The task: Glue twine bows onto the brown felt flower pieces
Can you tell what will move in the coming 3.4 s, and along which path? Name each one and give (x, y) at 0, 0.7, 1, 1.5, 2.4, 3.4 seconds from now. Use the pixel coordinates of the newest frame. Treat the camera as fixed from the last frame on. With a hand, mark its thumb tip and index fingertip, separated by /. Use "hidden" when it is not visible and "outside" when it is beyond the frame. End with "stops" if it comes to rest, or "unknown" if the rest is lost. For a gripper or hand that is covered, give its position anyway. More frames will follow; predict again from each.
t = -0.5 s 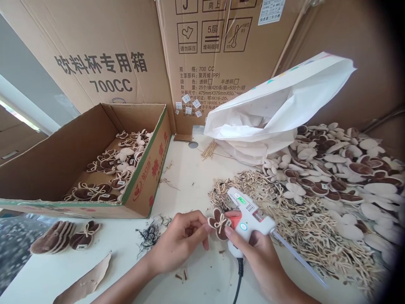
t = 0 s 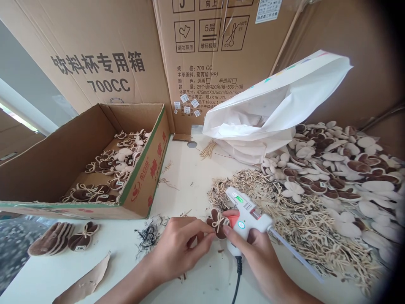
white hot glue gun: (246, 216) (243, 219) (243, 218) (242, 218) (237, 227) (247, 217)
brown felt piece with twine bow: (218, 223) (216, 228) (216, 229) (216, 231) (211, 244) (216, 234)
left hand: (211, 235)/(213, 238) (204, 224)/(205, 231) (203, 223)/(205, 231) (204, 224)/(208, 229) (207, 232)/(211, 238) (221, 243)/(216, 247)
right hand: (226, 221)/(225, 211) (224, 227)/(225, 215) (224, 227)/(224, 215) (223, 227)/(224, 216) (220, 239)/(218, 226) (227, 226)/(226, 215)

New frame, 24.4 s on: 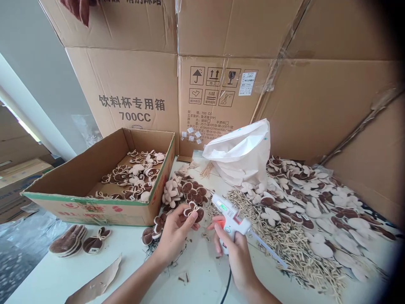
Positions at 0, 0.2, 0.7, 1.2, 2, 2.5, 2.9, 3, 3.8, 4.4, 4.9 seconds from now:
white hot glue gun: (230, 220) (230, 222) (223, 230) (222, 230) (222, 230) (225, 227) (234, 219) (233, 218) (241, 217) stops
brown felt piece with twine bow: (193, 213) (188, 208) (181, 204) (185, 206) (185, 206) (186, 208) (200, 226) (203, 232) (215, 223) stops
left hand: (197, 212)/(197, 214) (190, 207)/(189, 210) (183, 201)/(182, 207) (186, 204)/(185, 209) (185, 203)/(184, 208) (188, 204)/(190, 205) (203, 224)/(198, 217) (206, 229)/(201, 223) (206, 235)/(210, 235) (204, 230)/(208, 231) (201, 217)/(195, 222)
right hand: (218, 220)/(216, 219) (221, 220)/(215, 226) (213, 229)/(210, 240) (210, 229)/(210, 247) (210, 230)/(211, 247) (212, 226)/(213, 243) (220, 215)/(216, 221) (219, 215)/(215, 222) (224, 215)/(226, 220) stops

